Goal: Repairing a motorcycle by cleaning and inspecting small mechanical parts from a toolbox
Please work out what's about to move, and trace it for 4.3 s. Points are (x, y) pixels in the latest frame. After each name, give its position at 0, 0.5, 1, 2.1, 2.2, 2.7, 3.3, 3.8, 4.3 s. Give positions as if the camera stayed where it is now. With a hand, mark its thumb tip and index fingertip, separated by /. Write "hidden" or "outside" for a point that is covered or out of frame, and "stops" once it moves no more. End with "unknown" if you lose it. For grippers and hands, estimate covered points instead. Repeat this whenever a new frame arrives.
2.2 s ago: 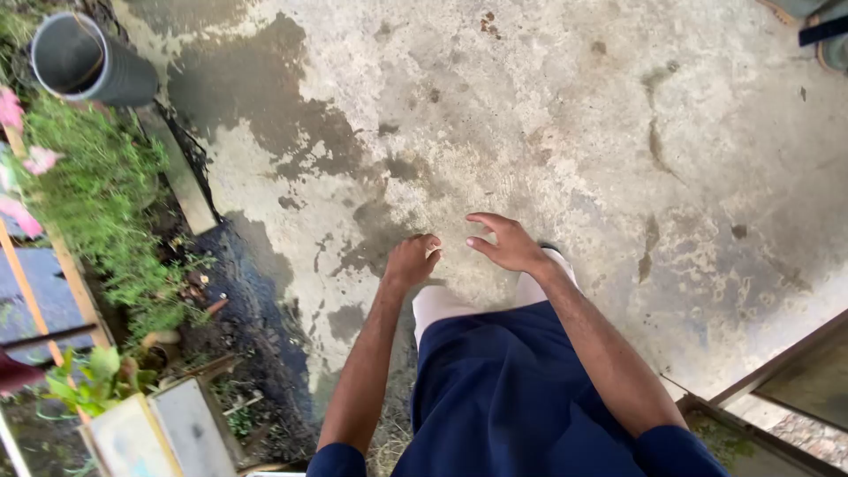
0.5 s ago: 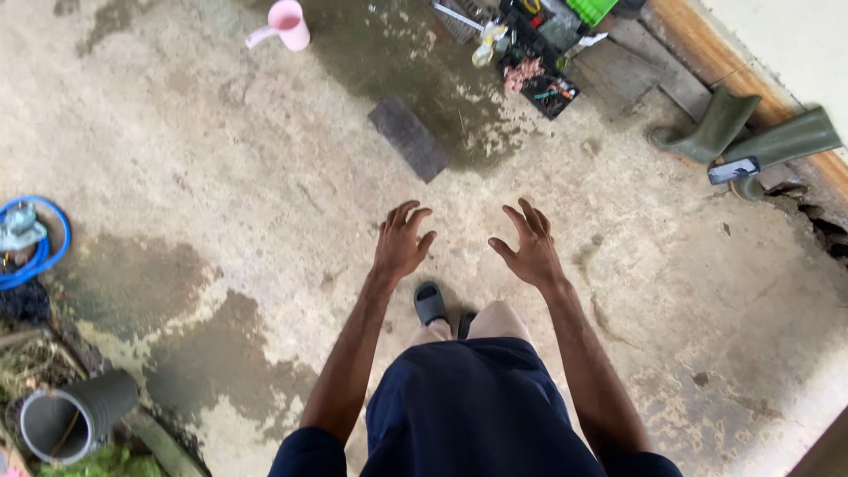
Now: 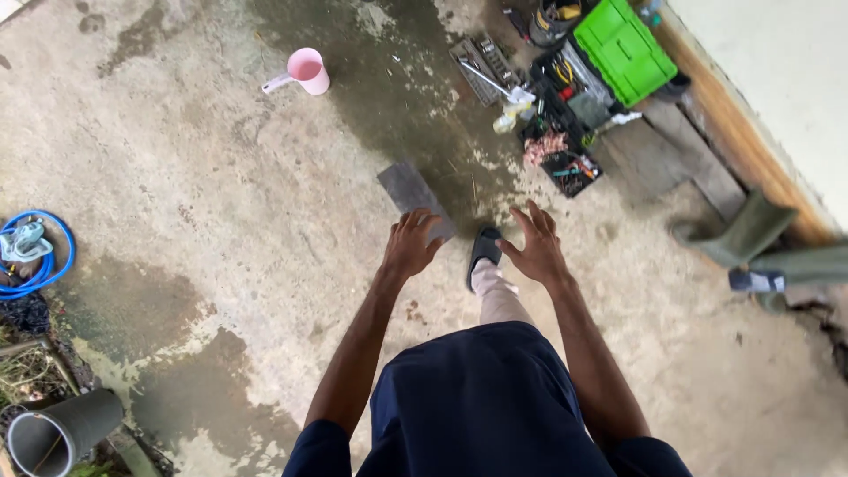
left hand: (441, 240)/(441, 221) (495, 51)/(492, 34) outside (513, 104)/(522, 100) (517, 104)/(523, 100) (502, 88)/(501, 87) (497, 84)/(496, 83) (482, 63)/(482, 56) (510, 62)/(509, 61)
right hand: (496, 241)/(510, 209) (547, 53)/(557, 29) outside (524, 112)/(532, 90) (523, 115)/(531, 93) (513, 113)/(514, 95) (511, 120)/(510, 104) (522, 109)/(519, 102) (542, 100)/(537, 97)

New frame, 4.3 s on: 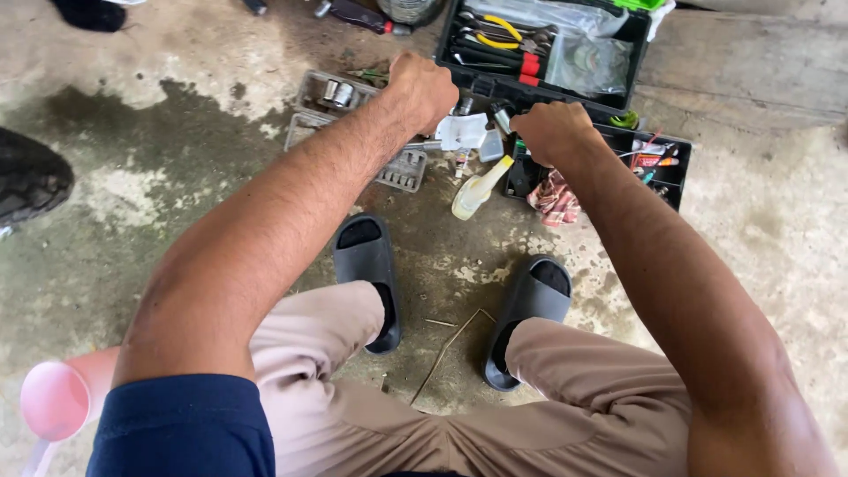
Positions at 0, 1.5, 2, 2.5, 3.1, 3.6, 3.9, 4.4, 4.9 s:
red and white rag: (555, 197) (573, 199) (616, 159) (606, 73) (628, 100) (641, 188) (623, 193) (629, 202) (616, 203)
black compartment tool tray: (612, 164) (612, 164) (612, 164) (612, 164) (612, 164) (612, 164) (612, 164) (595, 162) (602, 163)
left hand: (426, 118)/(421, 113) (476, 152)/(471, 144) (486, 90)/(492, 72) (502, 27)/outside (493, 51)/(491, 23) (519, 104)/(528, 87) (530, 107)/(540, 91) (606, 84)/(614, 71) (564, 78)/(572, 61)
right hand: (551, 139)/(530, 136) (585, 192)/(583, 195) (605, 135)/(600, 142) (612, 47)/(606, 2) (639, 73)/(624, 45) (631, 162)/(633, 143) (618, 157)/(631, 140) (630, 172)/(627, 171) (622, 179)/(634, 168)

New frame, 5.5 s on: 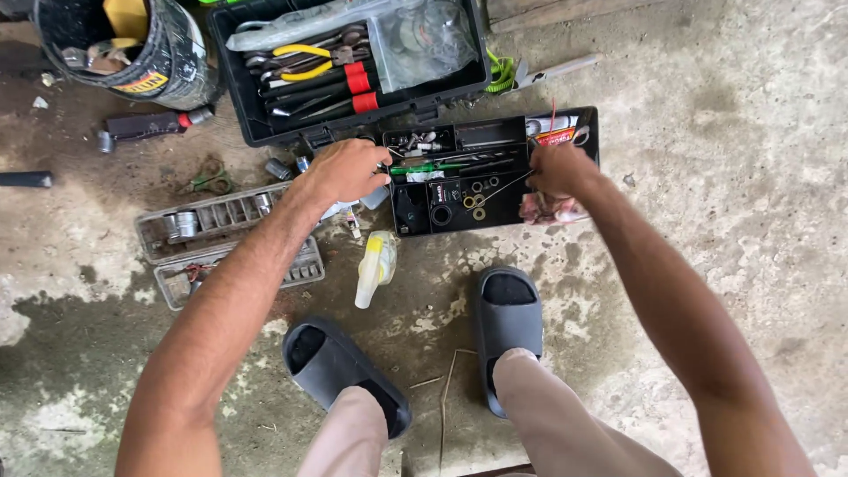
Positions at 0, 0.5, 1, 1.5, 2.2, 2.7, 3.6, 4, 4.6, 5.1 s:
red and white rag: (549, 208) (575, 203) (568, 207) (594, 188) (557, 218) (538, 221) (554, 205) (565, 205) (527, 225) (539, 212)
clear spray bottle with yellow nozzle: (376, 265) (376, 265) (376, 265) (376, 265) (376, 265) (376, 265) (376, 265) (376, 265) (376, 265) (355, 265)
teal and black toothbrush: hidden hidden hidden (559, 145) (490, 178) (490, 178) (490, 178) (490, 178) (481, 172) (471, 176)
thin metal wire with loop: (514, 182) (514, 182) (514, 182) (538, 189) (498, 210) (498, 210) (498, 210) (498, 210) (525, 249) (479, 256)
short red wire: (553, 117) (553, 117) (553, 117) (512, 117) (468, 190) (468, 190) (468, 190) (468, 190) (458, 186) (436, 213)
small flat black part: hidden hidden hidden (408, 198) (406, 195) (404, 192) (357, 216) stops
left hand: (387, 181)/(387, 167) (389, 193)/(378, 193) (391, 195)/(380, 196) (387, 191)/(381, 187) (403, 227)/(414, 192) (408, 202)/(406, 192) (370, 197)/(366, 196) (385, 190)/(373, 193) (403, 216)/(404, 222) (370, 259)/(370, 255)
right hand: (528, 185)/(532, 173) (543, 163)/(574, 179) (552, 173)/(585, 174) (556, 152)/(566, 149) (522, 193)/(522, 177) (503, 198)/(504, 184) (532, 176)/(536, 168) (546, 179)/(540, 168) (467, 210)/(497, 192) (479, 203)/(488, 193)

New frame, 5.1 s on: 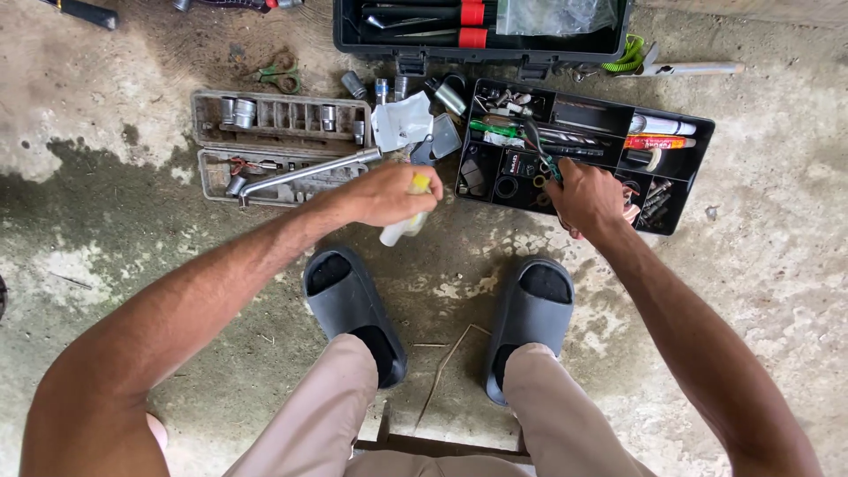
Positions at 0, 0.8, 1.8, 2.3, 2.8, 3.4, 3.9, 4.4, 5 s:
red and white rag: (612, 215) (561, 226) (592, 210) (592, 208) (597, 203) (674, 213) (675, 277) (655, 254) (645, 253)
clear spray bottle with yellow nozzle: (408, 209) (374, 193) stops
teal and black toothbrush: (545, 155) (474, 209) (487, 222) stops
thin metal wire with loop: (535, 240) (467, 229) (508, 244) stops
short red wire: (505, 182) (455, 216) (487, 210) stops
small crumpled glue tube: (502, 139) (502, 139) hidden hidden (514, 146) (523, 148) (512, 216) (514, 234) (507, 235)
left hand: (435, 207)/(433, 204) (396, 200)/(388, 143) (503, 174)/(515, 141) (500, 172)/(510, 144) (503, 158)/(514, 143) (519, 148)/(524, 143) (507, 222)/(521, 221) (512, 235)/(525, 225) (472, 135)/(487, 123)
right hand: (551, 186)/(563, 178) (478, 241)/(491, 214) (581, 172)/(578, 145) (584, 171)/(584, 156) (583, 168)/(586, 148) (663, 168)/(647, 148) (673, 241)/(666, 220) (655, 220)/(652, 200) (632, 207)/(644, 217)

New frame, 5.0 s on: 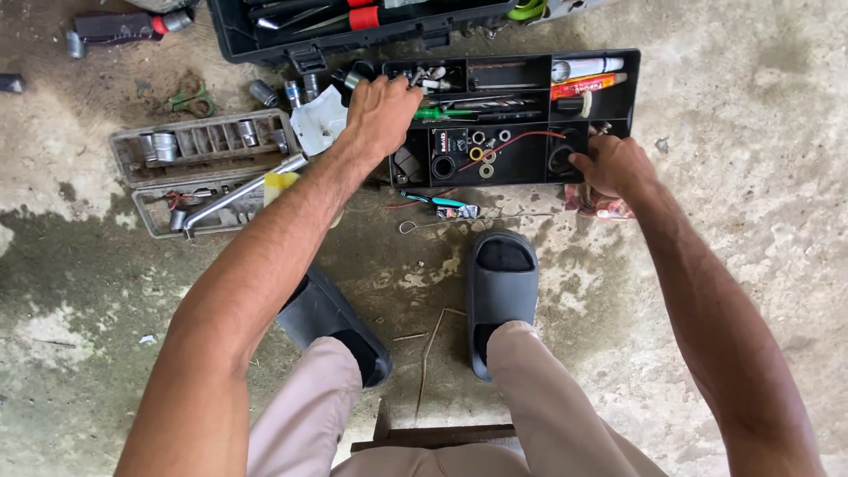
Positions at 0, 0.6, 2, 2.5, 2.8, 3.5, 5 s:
red and white rag: (595, 201) (608, 197) (553, 35) (518, 13) (511, 31) (455, 67) hidden
black compartment tool tray: (510, 119) (507, 118) outside outside outside outside outside
left hand: (393, 118)/(406, 102) (390, 106)/(399, 76) outside outside outside (256, 8)/(233, 32) (231, 316)/(231, 318)
right hand: (571, 157)/(588, 165) (581, 153)/(591, 157) outside outside outside outside/(387, 15) (276, 269)/(258, 239)

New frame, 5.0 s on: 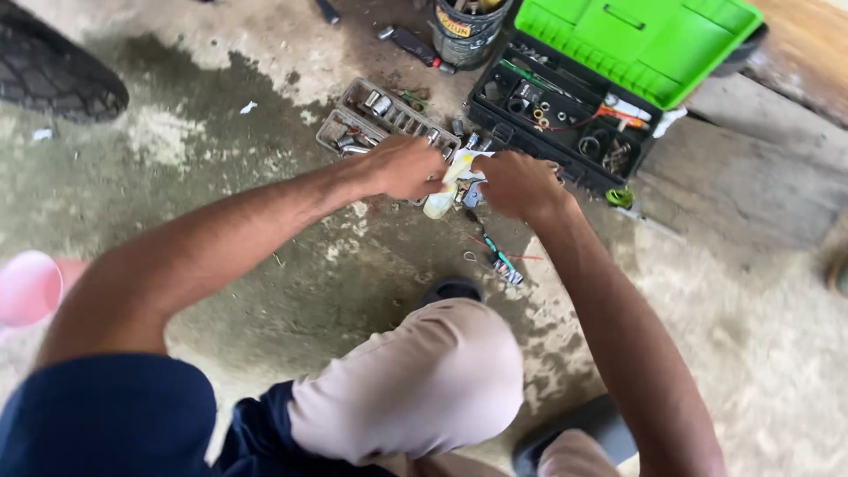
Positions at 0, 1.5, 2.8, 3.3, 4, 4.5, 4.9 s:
small dark wooden stool: hidden (369, 427) (418, 320) (482, 350) stops
left hand: (441, 187)/(430, 190) (345, 435)/(343, 459) (428, 335)/(369, 344) (428, 299)/(381, 274) (526, 80)/(509, 57) (562, 65)/(566, 53) (533, 102)/(533, 94)
right hand: (483, 185)/(477, 169) (391, 417)/(389, 378) (466, 321)/(437, 275) (460, 256)/(432, 223) (598, 73)/(586, 37) (627, 76)/(631, 54) (614, 132)/(621, 111)

